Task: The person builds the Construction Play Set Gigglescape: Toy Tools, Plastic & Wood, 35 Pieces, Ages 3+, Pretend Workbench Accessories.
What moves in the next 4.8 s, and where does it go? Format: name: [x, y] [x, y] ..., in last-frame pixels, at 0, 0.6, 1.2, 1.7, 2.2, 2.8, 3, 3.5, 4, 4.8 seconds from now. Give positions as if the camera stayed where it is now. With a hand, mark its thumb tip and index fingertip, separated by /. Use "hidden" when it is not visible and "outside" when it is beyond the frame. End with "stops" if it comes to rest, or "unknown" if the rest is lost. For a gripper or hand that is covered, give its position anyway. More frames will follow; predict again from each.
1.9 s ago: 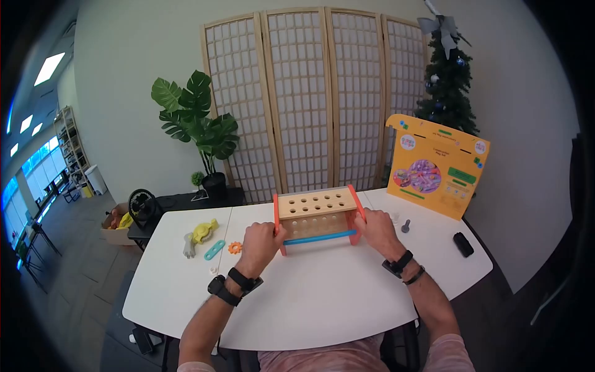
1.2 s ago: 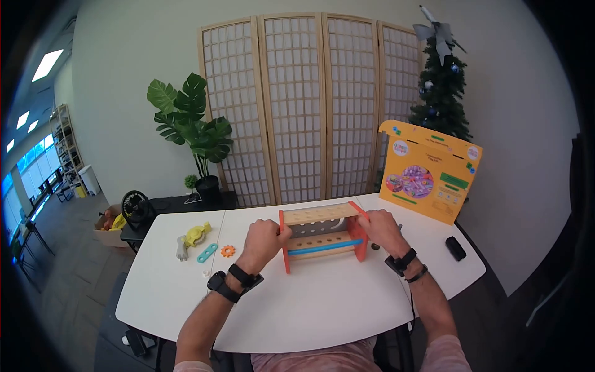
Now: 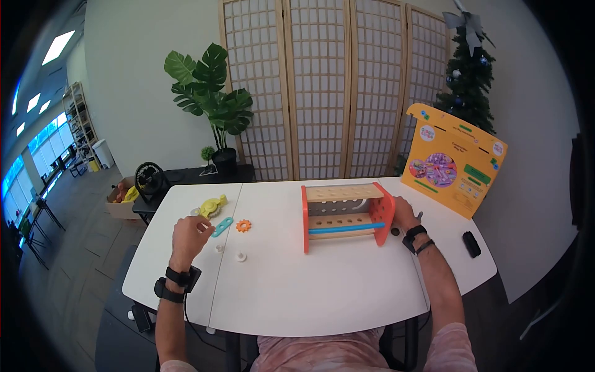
gray toy wrench: [408, 209] [417, 198] [383, 221] [326, 262] [322, 273] [329, 271] [339, 267] [340, 267] [339, 268] [327, 251]
white toy nut: [219, 248] [216, 247] [258, 250] [301, 265] [305, 261] [317, 248] [329, 243] [331, 246] [330, 248] hidden
white toy bolt: [241, 257] [241, 257] [241, 257] [241, 257] [241, 257] [241, 257] [241, 257] [241, 257] [256, 247] [292, 221]
left hand: [212, 227]/[209, 225] [219, 250]/[217, 242] [253, 245]/[256, 239] [294, 259]/[298, 241] [297, 247]/[291, 249] [249, 212]/[247, 214] [230, 247]/[228, 235] [241, 262]/[242, 248] [256, 254]/[257, 242] [286, 227]/[288, 215]
right hand: [384, 210]/[388, 207] [426, 194]/[418, 194] [391, 234]/[391, 219] [342, 265]/[336, 250] [328, 281]/[322, 267] [338, 276]/[326, 273] [347, 271]/[335, 269] [348, 272]/[338, 271] [347, 274]/[337, 271] [331, 251]/[326, 254]

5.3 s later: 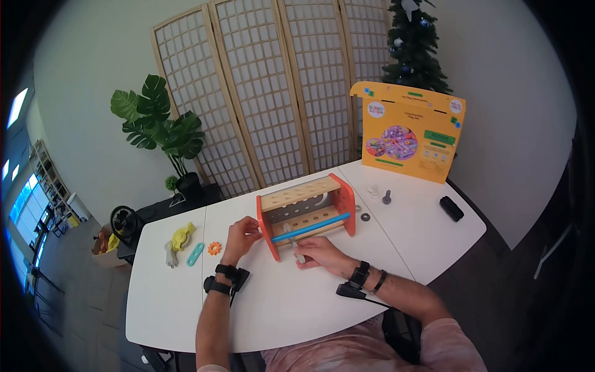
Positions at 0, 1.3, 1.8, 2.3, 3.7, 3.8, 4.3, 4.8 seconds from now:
gray toy wrench: [297, 251] [280, 241] stops
right hand: [296, 247]/[294, 248] [279, 245]/[277, 240] [281, 243]/[278, 244] stops

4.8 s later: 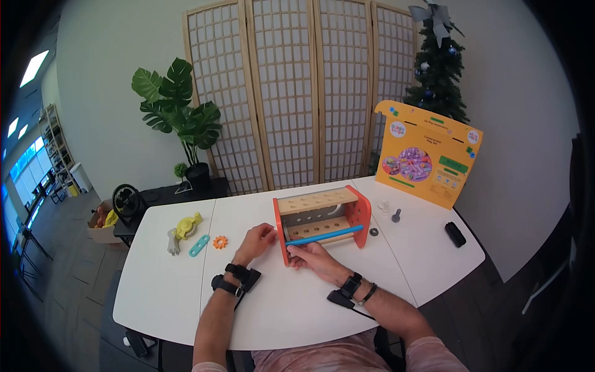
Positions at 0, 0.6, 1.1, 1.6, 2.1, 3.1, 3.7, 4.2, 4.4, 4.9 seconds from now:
gray toy wrench: [289, 247] [289, 248] [289, 247] [291, 256] [288, 269] [291, 280] [272, 277] [278, 283] [282, 280] [296, 277]
dark gray toy nut: [374, 232] [374, 232] [374, 232] [374, 232] [374, 232] [374, 232] [374, 232] [379, 236] [381, 224] [327, 268]
left hand: [274, 229]/[274, 230] [276, 230]/[274, 229] [276, 230]/[274, 227] [274, 230]/[273, 221] [270, 215]/[273, 206] [294, 290]/[302, 277] [273, 283]/[280, 273] [278, 284]/[290, 278] [285, 287]/[291, 278] [291, 287]/[291, 272]
right hand: [290, 245]/[287, 251] [290, 247]/[288, 251] [291, 247]/[287, 251] [292, 257]/[285, 255] [292, 276]/[289, 263] [312, 302]/[300, 298] [388, 213]/[385, 211] [383, 235]/[375, 230] [382, 226]/[378, 218] [329, 266]/[329, 266]

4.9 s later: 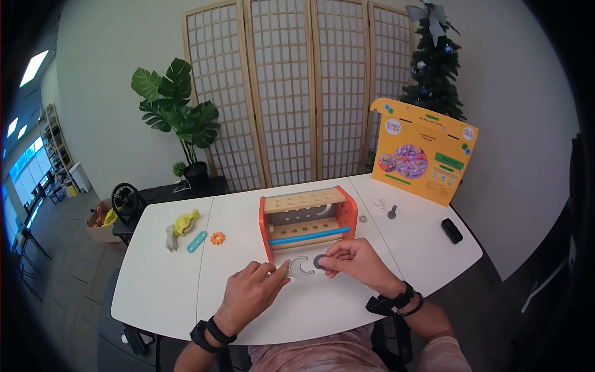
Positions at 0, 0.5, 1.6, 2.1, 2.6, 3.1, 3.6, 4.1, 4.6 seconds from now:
gray toy wrench: [290, 271] [291, 271] [297, 278] [301, 253] [302, 241] [305, 232] [311, 224] stops
dark gray toy nut: [321, 261] [308, 267] [294, 253] [299, 230] [300, 222] [301, 215] hidden hidden hidden
dark gray toy bolt: [392, 212] [392, 212] [392, 212] [392, 212] [392, 212] [394, 207] [360, 165] [306, 176] [303, 189]
left hand: [285, 280]/[285, 265] [288, 281]/[289, 264] [293, 275]/[311, 271] [296, 247]/[313, 247] [298, 234]/[312, 235] [298, 224]/[313, 227] [305, 215]/[317, 218] [306, 212]/[318, 213] [306, 209]/[318, 211]
right hand: [323, 259]/[323, 260] [313, 261]/[310, 266] [354, 200]/[357, 188] [342, 207]/[342, 193] [396, 197]/[399, 189] [394, 204]/[397, 199] [362, 166]/[360, 160] [313, 177]/[312, 167] [308, 189]/[301, 179]

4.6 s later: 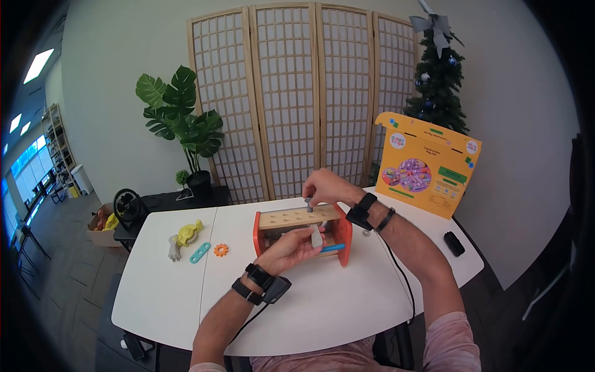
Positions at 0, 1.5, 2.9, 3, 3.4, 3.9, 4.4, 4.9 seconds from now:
right hand: [313, 204]/[306, 194] [311, 206]/[307, 201] [303, 200]/[316, 199] [301, 197]/[314, 199] [299, 202]/[313, 202] [300, 200]/[312, 202] [300, 199]/[313, 201] [302, 202]/[317, 203]

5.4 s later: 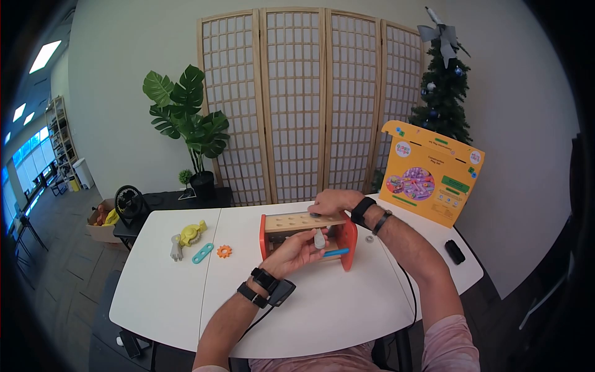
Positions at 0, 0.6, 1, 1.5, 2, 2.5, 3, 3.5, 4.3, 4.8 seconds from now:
gray toy wrench: [320, 239] [319, 239] [320, 239] [319, 239] [322, 254] [330, 276] [400, 244] [402, 247] [404, 253] [404, 253]
dark gray toy bolt: [314, 214] [314, 215] [314, 215] [314, 215] [316, 214] [316, 214] [316, 214] [316, 214] [318, 223] [318, 252]
left hand: [313, 228]/[325, 229] [313, 228]/[327, 228] [313, 228]/[327, 228] [313, 227]/[327, 228] [318, 247]/[329, 250] [328, 282]/[339, 266] [270, 279]/[276, 271] [254, 230]/[252, 223] [263, 259]/[264, 239] [265, 275]/[261, 257]
right hand: [307, 208]/[320, 211] [307, 210]/[321, 211] [310, 213]/[320, 211] [309, 214]/[319, 210] [321, 208]/[334, 211] [337, 299]/[325, 288] [404, 255]/[410, 249] [376, 241]/[378, 242] [348, 242]/[345, 235] [343, 262]/[346, 248]

